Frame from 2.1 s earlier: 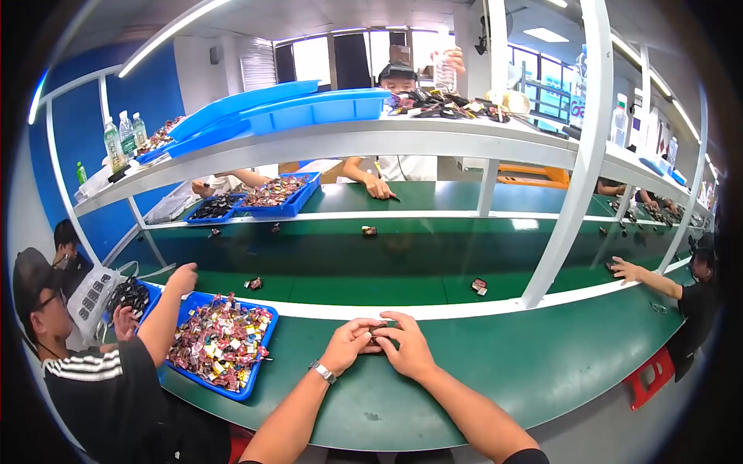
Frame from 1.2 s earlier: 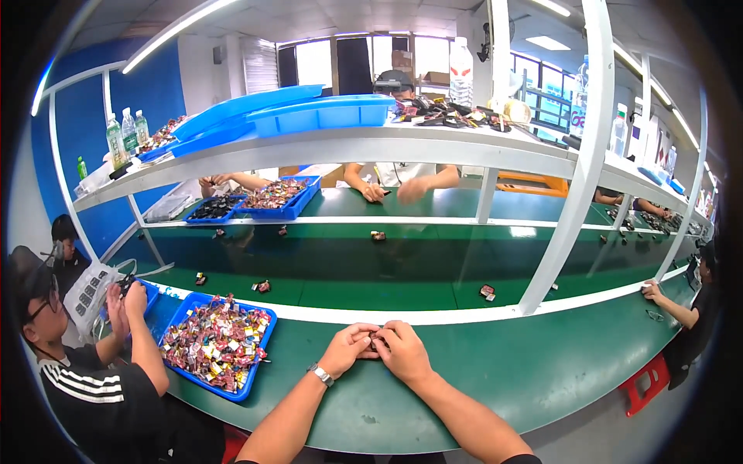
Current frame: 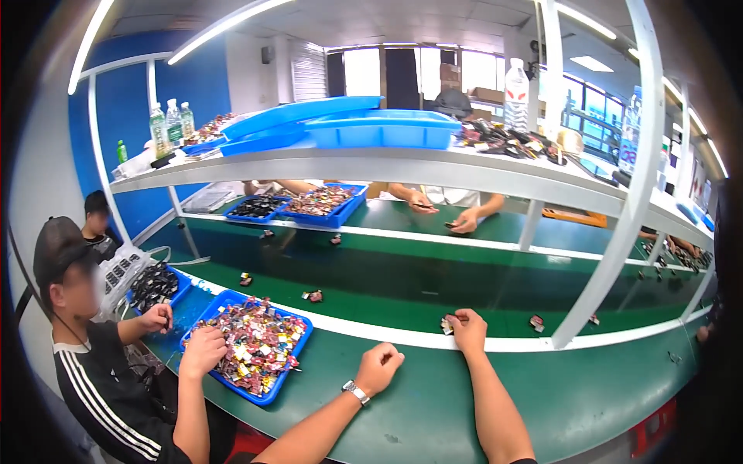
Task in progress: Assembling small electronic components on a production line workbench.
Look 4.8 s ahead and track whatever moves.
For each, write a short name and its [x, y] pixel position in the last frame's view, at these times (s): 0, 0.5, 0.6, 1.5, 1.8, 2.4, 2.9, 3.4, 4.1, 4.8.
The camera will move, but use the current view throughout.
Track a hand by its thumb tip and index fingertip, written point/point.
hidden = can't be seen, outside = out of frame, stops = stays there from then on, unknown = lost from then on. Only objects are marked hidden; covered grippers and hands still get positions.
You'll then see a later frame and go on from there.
small black electronic module with red circuit board: [448, 325] [467, 322] stops
small black electronic module with red circuit board: [315, 296] [315, 296] [315, 296] [315, 296] [315, 296] [337, 300] [348, 302] [417, 344] [413, 351] [413, 355]
left hand: [401, 356]/[395, 362] [395, 360]/[379, 369] [391, 361]/[377, 369] [297, 463]/outside [317, 399]/[299, 409] [326, 308]/[332, 293] [345, 310]/[347, 291] [415, 358]/[414, 332] [404, 363]/[409, 348] [407, 368]/[415, 352]
right hand: [452, 318]/[457, 314] [471, 321]/[476, 328] [467, 325]/[472, 333] [533, 436]/[543, 442] [534, 419]/[550, 428] [468, 382]/[476, 389] [477, 384]/[493, 393] [420, 352]/[418, 348] [418, 363]/[413, 352] [416, 368]/[415, 362]

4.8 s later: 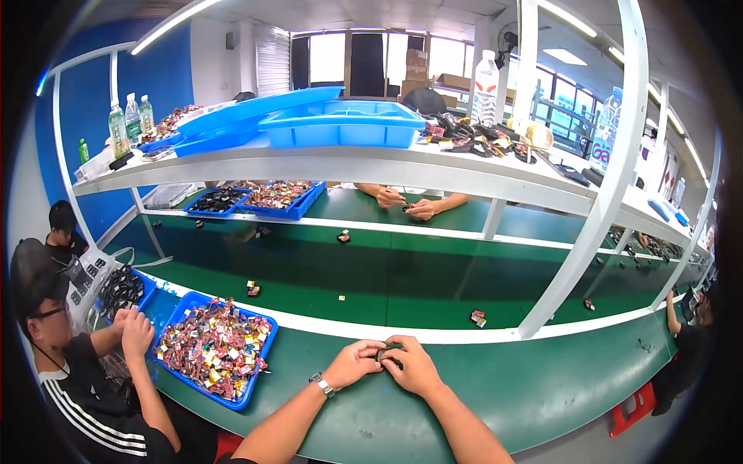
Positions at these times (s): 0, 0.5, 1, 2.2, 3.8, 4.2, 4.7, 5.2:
left hand: [377, 363]/[384, 346] [374, 359]/[383, 346] [372, 359]/[380, 347] [367, 354]/[371, 345] [352, 348]/[355, 342] [371, 355]/[378, 344] stops
right hand: [386, 363]/[384, 357] [387, 365]/[385, 359] [381, 364]/[380, 358] [374, 362]/[374, 353] [360, 361]/[358, 351] [384, 357]/[385, 351] stops

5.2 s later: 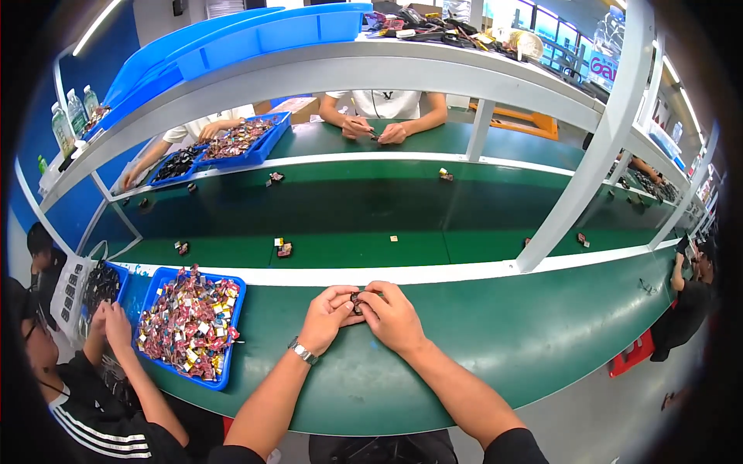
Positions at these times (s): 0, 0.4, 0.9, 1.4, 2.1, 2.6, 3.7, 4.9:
small black electronic module with red circuit board: [356, 303] [370, 301] [374, 302] [384, 312] [392, 238] [486, 236] stops
small black electronic module with yellow-tipped battery: [283, 248] [283, 248] [283, 248] [283, 248] [283, 248] [317, 248] [359, 311] [338, 304]
left hand: [351, 302]/[356, 290] [350, 304]/[356, 291] [350, 304]/[355, 292] [352, 300]/[355, 294] [341, 289]/[341, 285] [328, 287]/[329, 288] [359, 308]/[366, 288] [356, 312]/[363, 290]
right hand: [364, 305]/[364, 297] [364, 307]/[364, 299] [362, 307]/[363, 299] [363, 308]/[365, 296] [414, 229]/[419, 225] [318, 255]/[332, 243] [376, 300]/[375, 292] [373, 312]/[367, 306]

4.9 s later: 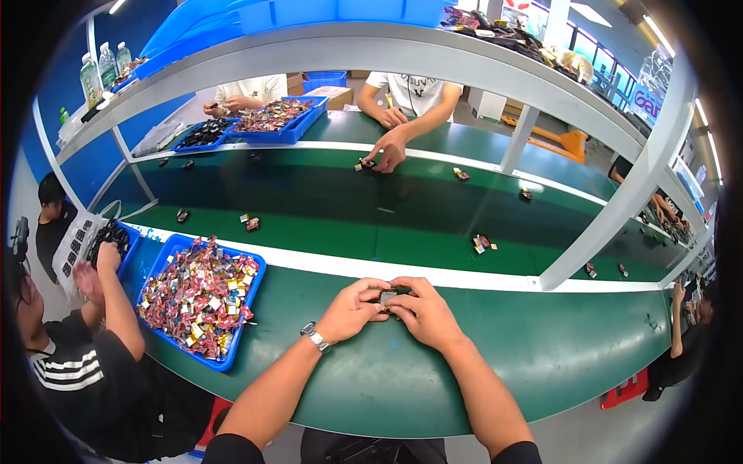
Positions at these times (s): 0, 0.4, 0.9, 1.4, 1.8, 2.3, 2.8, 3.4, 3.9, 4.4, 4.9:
right hand: [396, 310]/[391, 303] [393, 313]/[391, 307] [389, 309]/[387, 301] [379, 309]/[377, 299] [392, 311]/[391, 301] [385, 308]/[386, 300] [385, 309]/[383, 299] [385, 310]/[380, 300] [383, 310]/[379, 299] [387, 303]/[387, 294] [387, 303]/[387, 296]

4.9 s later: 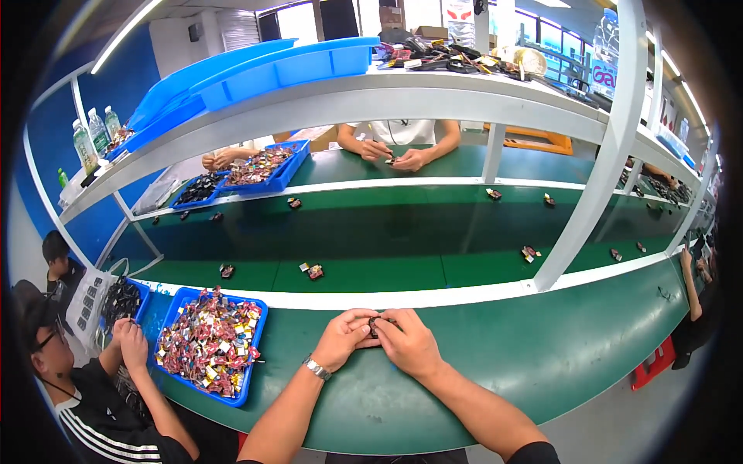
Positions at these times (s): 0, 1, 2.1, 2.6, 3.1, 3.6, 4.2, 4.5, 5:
small black electronic module with yellow-tipped battery: [374, 327] [381, 324] [459, 265] stops
small black electronic module with red circuit board: [315, 271] [315, 271] [331, 325] [360, 323] [369, 318] [370, 320] [375, 322] [384, 322] [391, 322]
left hand: [370, 325]/[376, 314] [375, 322]/[377, 313] [346, 305]/[348, 304] [370, 321]/[379, 309] [369, 325]/[373, 311] [371, 328]/[375, 313] [371, 331]/[377, 317] [368, 327]/[374, 315] [366, 325]/[370, 315]
right hand: [382, 330]/[380, 323] [390, 318]/[390, 311] [387, 328]/[387, 296] [381, 334]/[387, 313] [384, 329]/[378, 319] [387, 334]/[384, 328] [386, 334]/[386, 331] [381, 334]/[379, 328] [377, 333]/[374, 327]

